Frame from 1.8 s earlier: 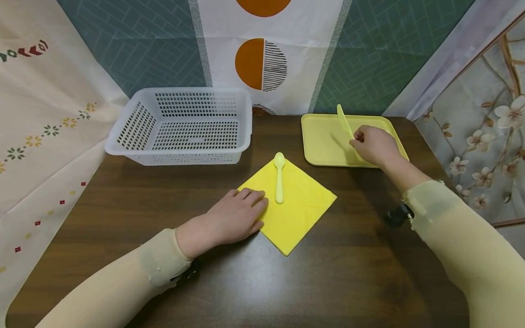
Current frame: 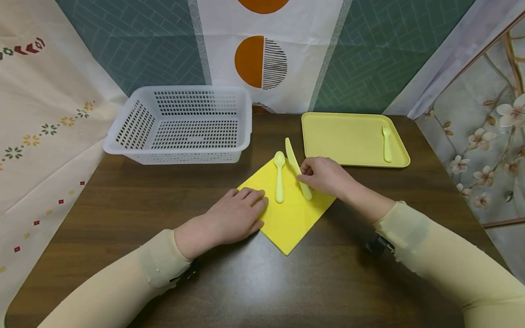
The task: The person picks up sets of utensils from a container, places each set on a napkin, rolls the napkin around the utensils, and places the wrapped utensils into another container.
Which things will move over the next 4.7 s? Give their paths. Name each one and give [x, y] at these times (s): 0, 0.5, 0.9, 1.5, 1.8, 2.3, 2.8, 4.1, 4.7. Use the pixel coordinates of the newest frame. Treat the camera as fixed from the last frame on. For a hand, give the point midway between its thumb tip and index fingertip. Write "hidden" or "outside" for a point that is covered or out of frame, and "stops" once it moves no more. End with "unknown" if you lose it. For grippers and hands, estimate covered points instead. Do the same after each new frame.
pale yellow plastic knife: [297, 169] [295, 172] [294, 173] [293, 176] [292, 176] [290, 177] stops
right hand: [299, 179] [296, 178] [293, 177] [292, 180] [291, 185] [287, 187] stops

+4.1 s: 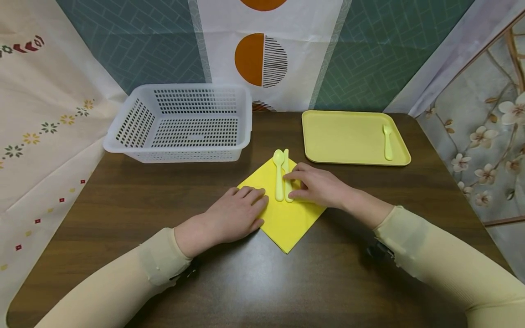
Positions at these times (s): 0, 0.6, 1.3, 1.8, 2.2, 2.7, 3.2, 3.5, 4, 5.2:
right hand: [284, 189] [285, 188] [291, 185] [298, 178] [304, 169] [313, 160] [321, 153] [326, 149] [336, 144] [359, 135]

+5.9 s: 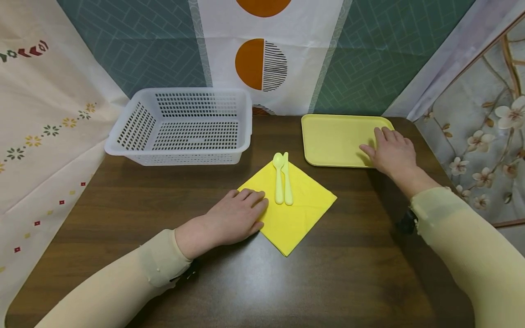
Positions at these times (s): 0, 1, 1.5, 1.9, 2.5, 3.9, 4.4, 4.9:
pale yellow plastic fork: [386, 145] [386, 145] [388, 142] [389, 143] [385, 143] [385, 143] [373, 137] [359, 138]
right hand: [368, 136] [383, 140] [389, 146] [390, 150] [393, 152] [393, 151] [380, 144] [361, 144]

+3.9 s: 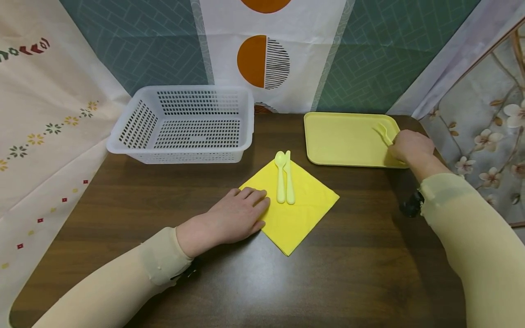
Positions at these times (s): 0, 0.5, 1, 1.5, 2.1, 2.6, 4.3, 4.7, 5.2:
pale yellow plastic fork: [390, 142] [378, 136] [363, 137] [349, 136] [318, 149] [312, 158] [298, 177] stops
right hand: [397, 150] [384, 143] [365, 143] [350, 144] [320, 156] [312, 164] [299, 185] stops

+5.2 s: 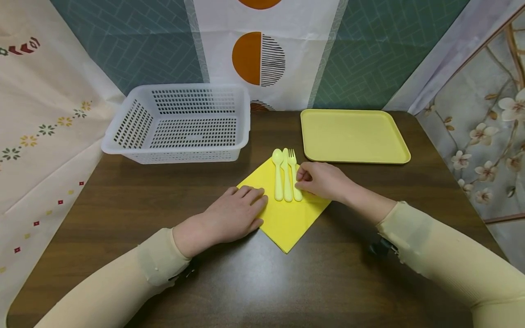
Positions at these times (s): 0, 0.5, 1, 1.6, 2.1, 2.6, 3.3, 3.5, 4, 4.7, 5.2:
right hand: [296, 184] [296, 185] [296, 185] [296, 185] [303, 195] [302, 209] [302, 228] [301, 228] [302, 231] [299, 230] [298, 224]

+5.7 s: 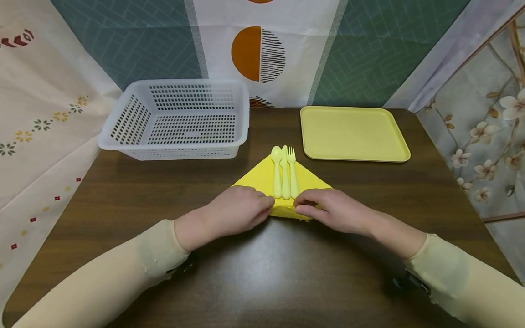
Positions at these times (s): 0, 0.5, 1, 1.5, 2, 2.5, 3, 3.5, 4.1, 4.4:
yellow napkin: [283, 201] [284, 190] [283, 184] [282, 183] [281, 183] [281, 183] [282, 183] [286, 182] stops
left hand: [262, 212] [262, 191] [262, 175] [262, 172] [262, 174] [262, 175] [269, 184] [278, 198] [281, 204] [281, 205]
right hand: [294, 213] [300, 202] [297, 182] [295, 175] [290, 180] [288, 184] [289, 183] [292, 189] stops

